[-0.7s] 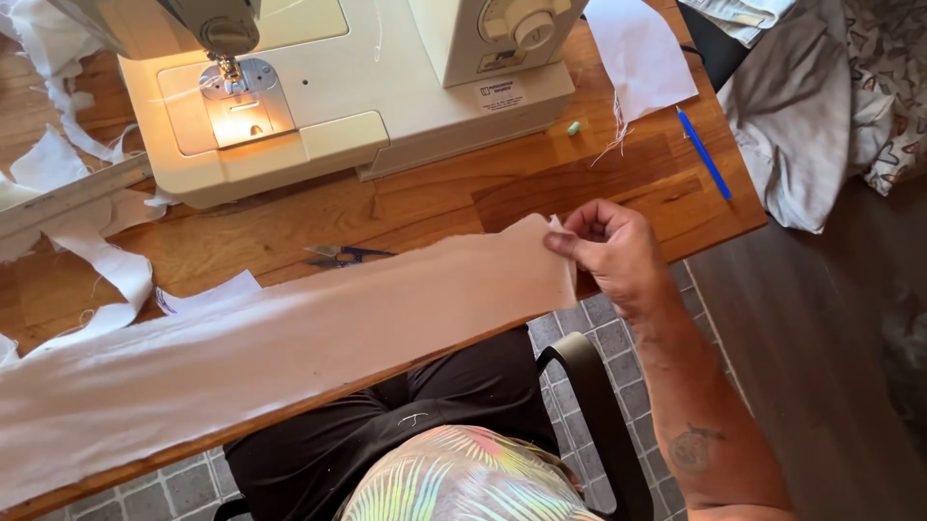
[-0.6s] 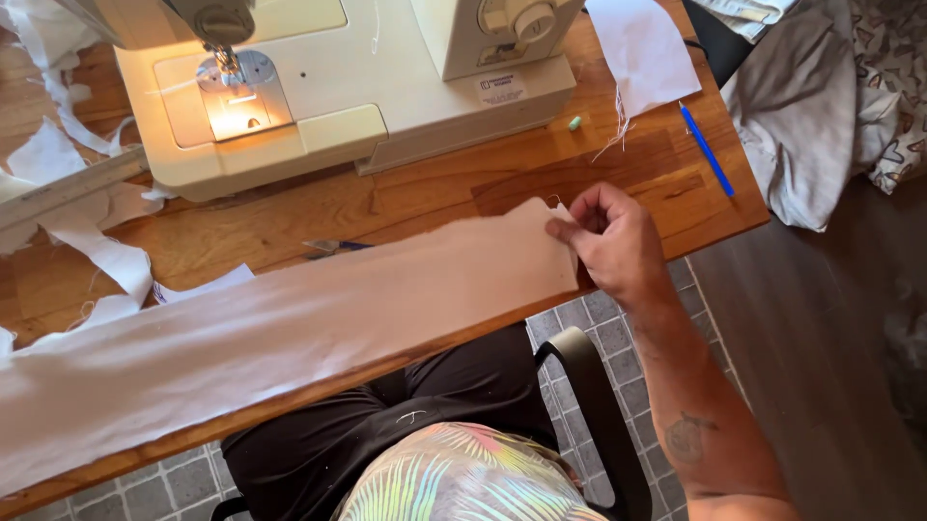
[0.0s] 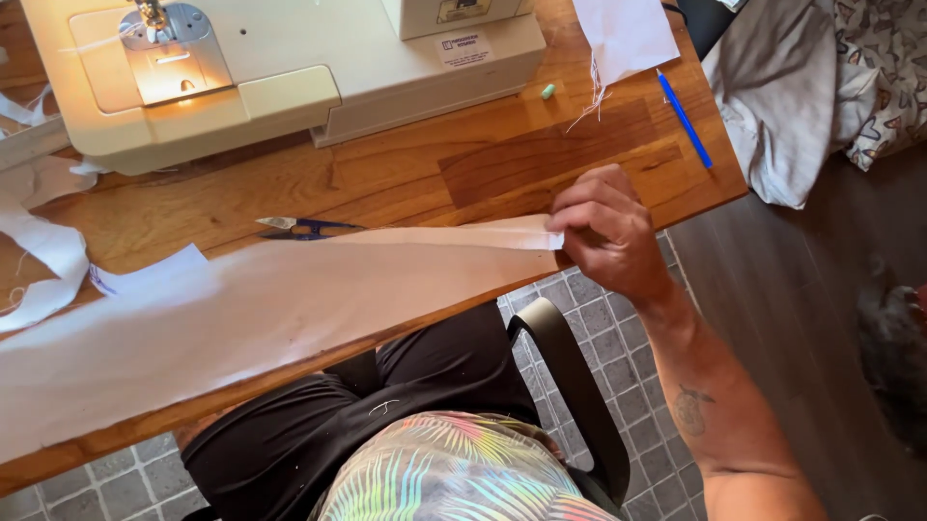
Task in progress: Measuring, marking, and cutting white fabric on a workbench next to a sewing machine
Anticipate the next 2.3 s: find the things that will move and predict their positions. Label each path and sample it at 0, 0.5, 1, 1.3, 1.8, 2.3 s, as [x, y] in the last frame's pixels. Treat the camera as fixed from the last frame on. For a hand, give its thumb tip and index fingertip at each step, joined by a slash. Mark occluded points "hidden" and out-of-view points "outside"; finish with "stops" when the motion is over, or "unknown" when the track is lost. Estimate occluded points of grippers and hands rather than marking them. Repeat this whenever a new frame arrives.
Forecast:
long white fabric strip: [268, 316] [257, 321] [181, 368] [133, 394] [107, 426] [58, 455]
right hand: [552, 218]/[545, 231] [539, 212]/[538, 208] [517, 250]/[540, 225] [492, 271]/[491, 225] [462, 320]/[461, 287] [480, 314]/[483, 297]

